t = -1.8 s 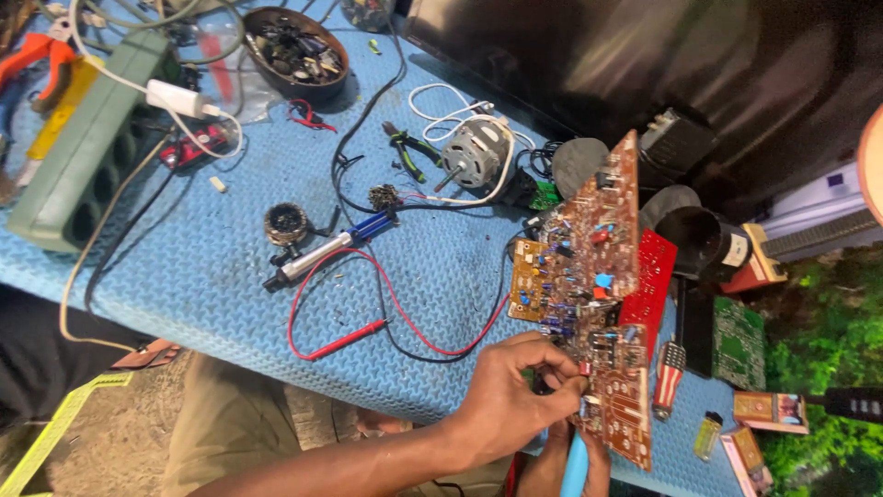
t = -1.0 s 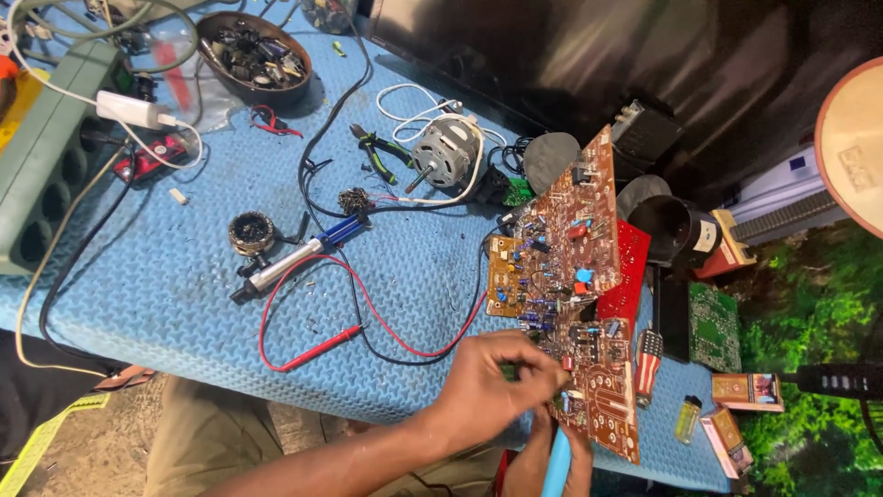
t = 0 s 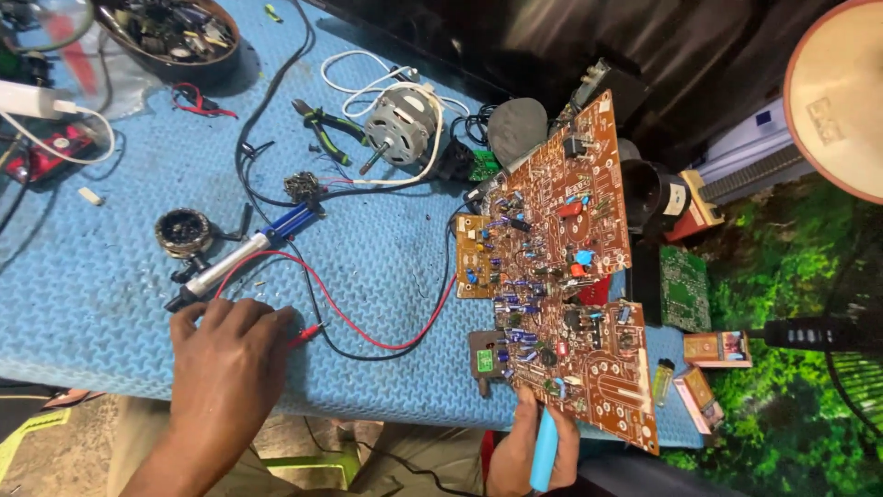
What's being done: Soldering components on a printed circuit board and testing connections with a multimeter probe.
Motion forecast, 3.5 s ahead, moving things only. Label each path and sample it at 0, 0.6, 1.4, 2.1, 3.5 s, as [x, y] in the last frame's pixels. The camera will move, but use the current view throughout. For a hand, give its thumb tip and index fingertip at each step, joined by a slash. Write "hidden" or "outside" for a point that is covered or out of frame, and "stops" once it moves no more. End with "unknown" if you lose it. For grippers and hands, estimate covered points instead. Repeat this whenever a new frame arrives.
large brown and green circuit board: [566, 269] [578, 275] [584, 277] [596, 269] [582, 262]
soldering iron with light blue handle: [545, 439] [551, 437] [562, 428] [571, 431] [562, 428]
left hand: [284, 339]/[291, 317] [289, 315]/[304, 309] [502, 382]/[509, 359] [570, 350]/[584, 319] [575, 327]/[576, 312]
right hand: [527, 400]/[545, 408] [530, 396]/[542, 414] [542, 392]/[568, 405] [553, 406]/[576, 411] [538, 401]/[562, 408]

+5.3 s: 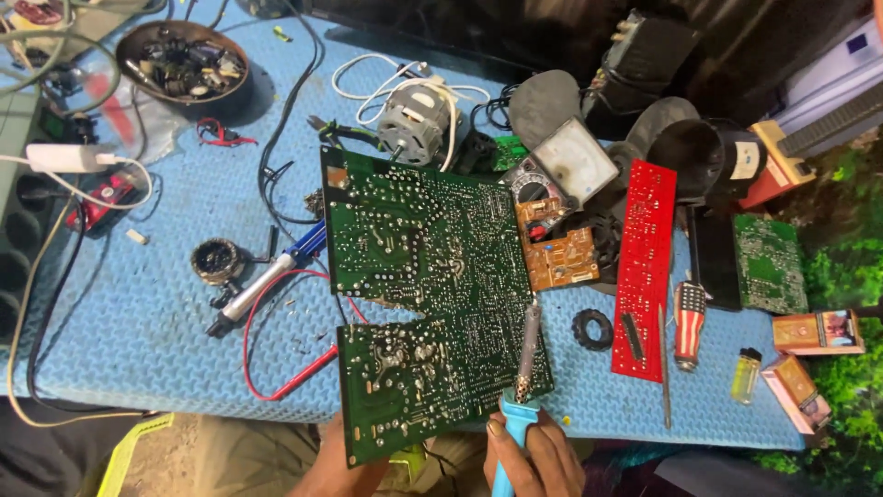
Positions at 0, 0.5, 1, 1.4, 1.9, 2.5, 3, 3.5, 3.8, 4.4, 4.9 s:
large brown and green circuit board: [435, 297] [428, 309] [426, 313] [426, 310] [436, 308] [423, 305] [421, 300] [418, 301] stops
soldering iron with light blue handle: [519, 411] [505, 419] [506, 418] [506, 421] [502, 432] [522, 438] [524, 442] [506, 435] [514, 433] [509, 432] [502, 430]
right hand: [493, 422]/[491, 422] [481, 425]/[479, 435] [478, 421]/[483, 433] [475, 421]/[480, 433] [473, 464]/[485, 450] [534, 483]/[535, 434] [549, 472]/[534, 441] [528, 489]/[517, 436] [548, 491]/[531, 437] [528, 483]/[520, 432] [524, 487]/[515, 433]

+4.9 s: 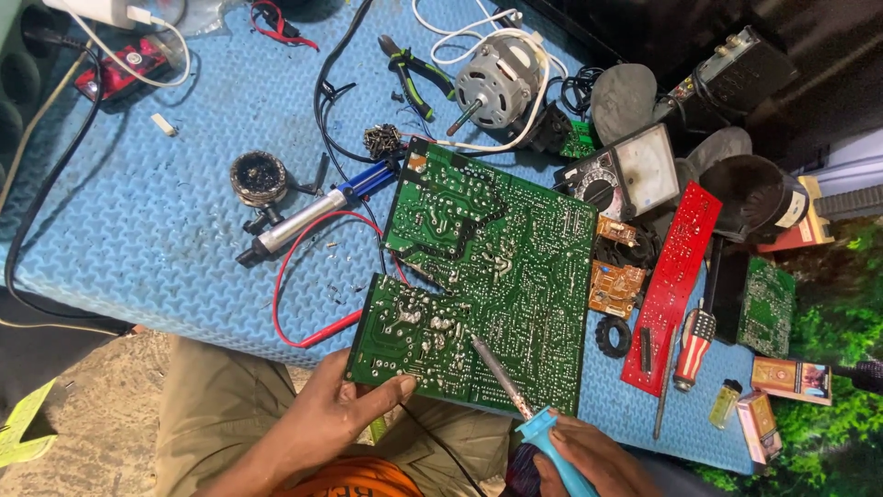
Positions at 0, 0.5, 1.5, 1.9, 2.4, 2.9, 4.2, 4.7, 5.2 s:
soldering iron with light blue handle: [537, 425] [538, 428] [536, 427] [521, 429] [532, 444] [527, 435] [501, 441] [494, 442] [524, 444]
left hand: [413, 378]/[387, 399] [412, 380]/[390, 398] [414, 377]/[391, 396] [411, 377]/[402, 389] [412, 381]/[395, 393] [412, 380]/[395, 393] [411, 375]/[403, 388] [411, 374]/[404, 386] [411, 377]/[410, 386]
right hand: [552, 485]/[552, 432] [555, 489]/[553, 433] [533, 460]/[543, 431] [516, 458]/[526, 433] [542, 450]/[541, 495] [530, 466]/[535, 438] [494, 465]/[508, 452] [488, 464]/[503, 456] [522, 492]/[532, 472]

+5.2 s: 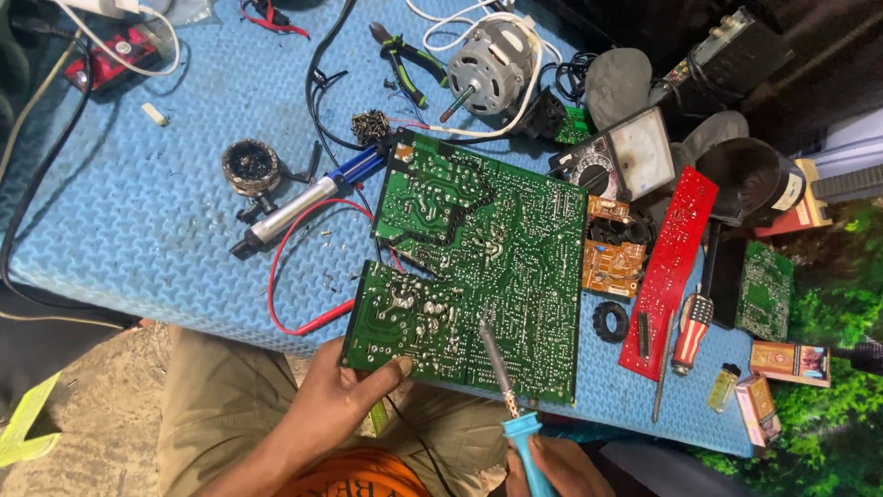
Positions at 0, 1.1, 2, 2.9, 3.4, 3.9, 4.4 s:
right hand: [519, 473]/[529, 452] [534, 454]/[524, 427] [540, 459]/[533, 422] [536, 437]/[548, 447] [526, 465]/[534, 413] [515, 450]/[526, 412] [517, 465]/[525, 408]

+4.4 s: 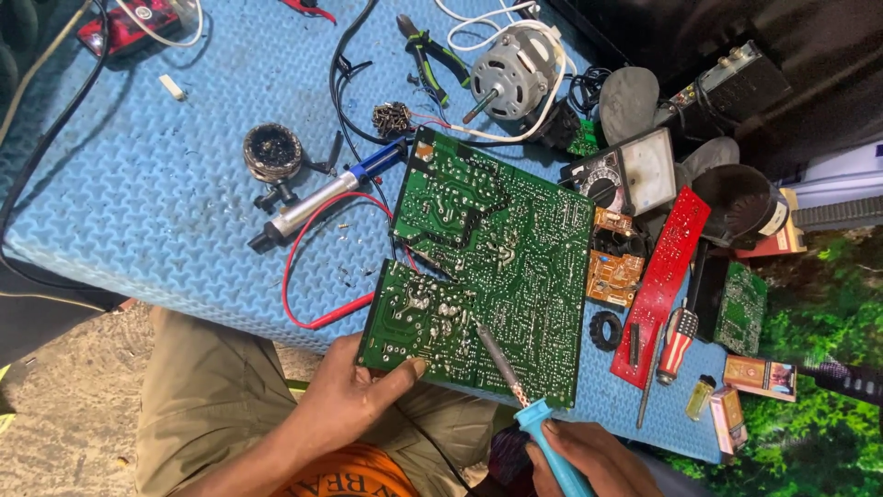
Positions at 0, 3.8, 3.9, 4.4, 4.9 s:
large brown and green circuit board: [486, 268] [618, 267] [621, 267] [611, 261] [641, 263]
soldering iron with light blue handle: [533, 414] [684, 413] [691, 416] [715, 427] [749, 428]
left hand: [421, 362]/[416, 370] [591, 339]/[596, 350] [589, 337]/[595, 348] [579, 347]/[587, 349] [591, 339]/[600, 330]
right hand: [528, 469]/[541, 415] [593, 424]/[639, 419] [598, 427]/[651, 423] [633, 434]/[668, 436] [656, 432]/[732, 446]

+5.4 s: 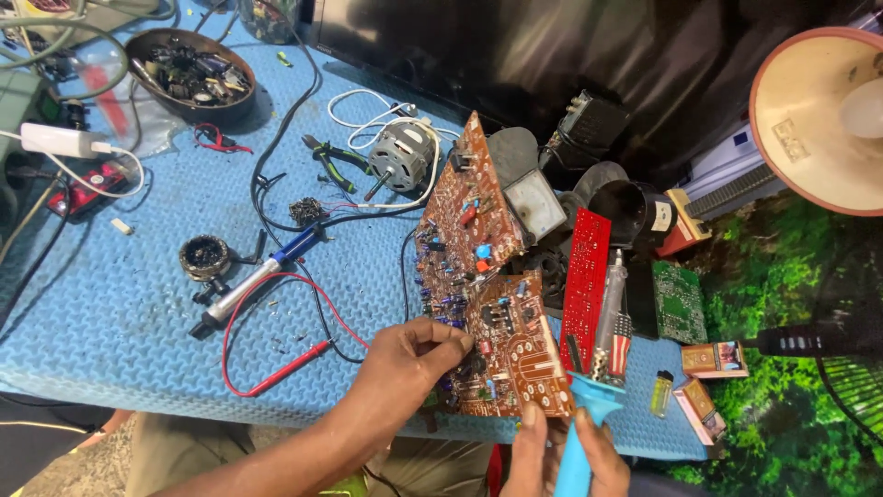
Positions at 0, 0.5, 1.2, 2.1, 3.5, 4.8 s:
left hand: [468, 340]/[470, 347] [460, 342]/[462, 347] [464, 345]/[461, 353] [454, 353]/[468, 342] [452, 357]/[452, 359] [458, 357]/[452, 363]
right hand: [528, 417]/[580, 414] [520, 418]/[573, 413] [519, 419]/[572, 413] [530, 424]/[595, 415] [527, 436]/[594, 419] [515, 427]/[561, 423]

